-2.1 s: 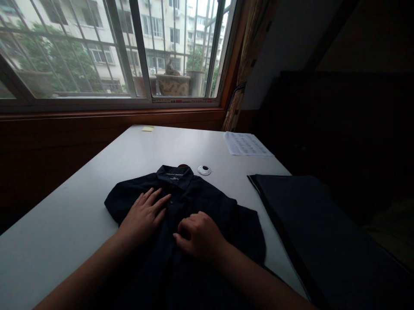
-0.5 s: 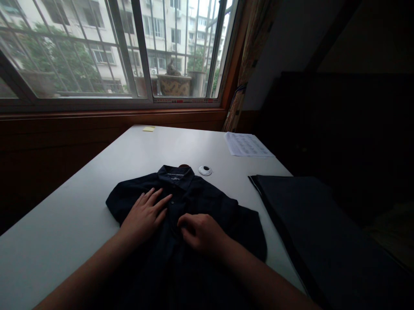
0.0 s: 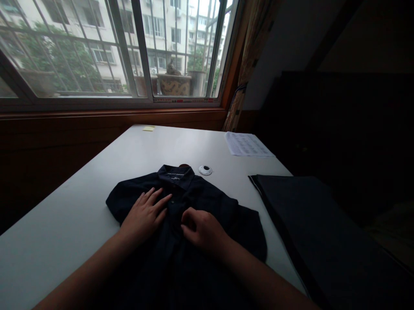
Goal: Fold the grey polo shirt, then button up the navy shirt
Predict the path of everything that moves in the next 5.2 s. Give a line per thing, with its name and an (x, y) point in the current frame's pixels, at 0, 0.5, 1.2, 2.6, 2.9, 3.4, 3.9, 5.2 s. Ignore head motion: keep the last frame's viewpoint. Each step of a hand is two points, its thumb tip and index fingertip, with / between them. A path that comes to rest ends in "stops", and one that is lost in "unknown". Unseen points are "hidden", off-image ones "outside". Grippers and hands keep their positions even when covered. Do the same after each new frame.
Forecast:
navy button-up shirt: (180, 237) (180, 236) (180, 236) (181, 237) (180, 236) (181, 236) (183, 240) (188, 231)
left hand: (165, 209)/(172, 195) (168, 211)/(175, 203) (175, 220)/(174, 224) (175, 221)/(175, 225) (175, 220)/(175, 224) (176, 219)/(181, 216) (174, 212)/(179, 211) (162, 208)/(169, 196)
right hand: (184, 229)/(183, 224) (181, 238)/(184, 225) (182, 230)/(185, 233) (182, 221)/(180, 218) (182, 221)/(180, 218) (184, 218)/(190, 226) (204, 225)/(203, 226) (220, 209)/(216, 209)

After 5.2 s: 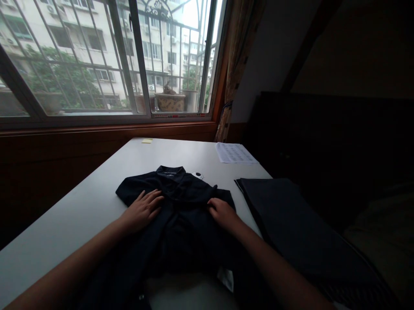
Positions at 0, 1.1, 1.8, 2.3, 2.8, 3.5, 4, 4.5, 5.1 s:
navy button-up shirt: (182, 227) (183, 223) (181, 217) (180, 213) (182, 213) (175, 225) (180, 231) (184, 236) (182, 234)
left hand: (160, 208)/(166, 199) (108, 225)/(116, 216) unknown
right hand: (210, 207)/(206, 208) (255, 209)/(250, 205) unknown

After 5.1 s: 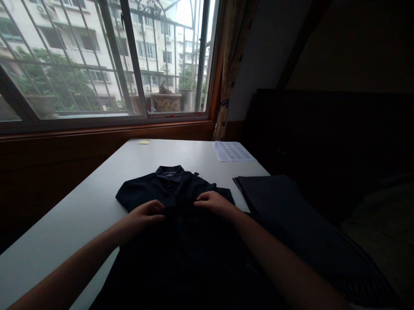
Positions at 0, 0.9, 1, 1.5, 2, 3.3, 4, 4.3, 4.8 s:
left hand: (166, 217)/(166, 212) (173, 217)/(174, 212) (173, 218)/(175, 214) (171, 219)/(172, 213) (173, 219)/(176, 214) (171, 221)/(178, 216) (173, 226)/(180, 222) stops
right hand: (195, 205)/(195, 207) (185, 212)/(184, 214) (185, 213)/(184, 216) (187, 220)/(183, 218) (181, 223)/(183, 224) (191, 217)/(190, 206) (187, 219)/(187, 212) (184, 223)/(183, 218) (185, 218)/(186, 216)

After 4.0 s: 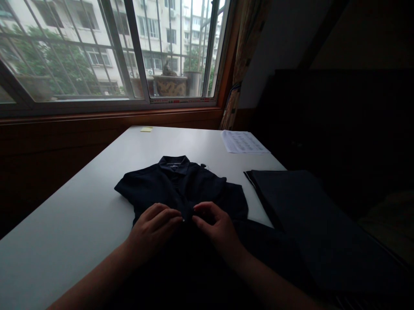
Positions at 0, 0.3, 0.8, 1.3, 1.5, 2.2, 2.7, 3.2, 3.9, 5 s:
left hand: (177, 226)/(185, 222) (180, 227)/(185, 223) (180, 227)/(186, 223) (180, 228)/(186, 224) (180, 228)/(186, 225) (182, 228)/(185, 227) (180, 230)/(183, 232) (176, 229)/(183, 224) (178, 226)/(183, 223) (181, 231)/(185, 230)
right hand: (193, 218)/(194, 210) (190, 223)/(189, 216) (190, 218)/(192, 214) (190, 220)/(192, 216) (190, 220)/(191, 217) (193, 216)/(190, 217) (195, 231)/(184, 227) (194, 256)/(180, 253) (190, 228)/(189, 234) (195, 222)/(195, 225)

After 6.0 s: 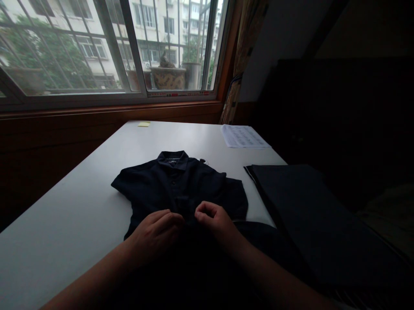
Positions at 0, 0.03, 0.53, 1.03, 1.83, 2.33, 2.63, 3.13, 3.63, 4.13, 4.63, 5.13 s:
left hand: (179, 229)/(182, 231) (179, 229)/(182, 230) (180, 231)/(186, 225) (179, 229)/(184, 225) (178, 228)/(183, 224) (178, 224)/(180, 223) stops
right hand: (194, 215)/(196, 220) (195, 216)/(197, 220) (188, 223)/(190, 206) (187, 224)/(188, 210) (186, 232)/(184, 224) (188, 221)/(184, 222) stops

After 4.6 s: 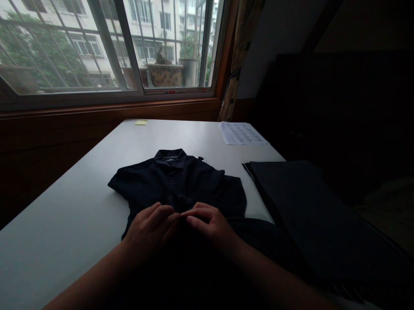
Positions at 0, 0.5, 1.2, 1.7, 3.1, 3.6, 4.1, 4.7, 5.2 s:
left hand: (176, 221)/(180, 217) (175, 220)/(177, 219) (174, 221)/(176, 220) (175, 221)/(177, 222) (173, 223)/(176, 222) (173, 223)/(176, 222) stops

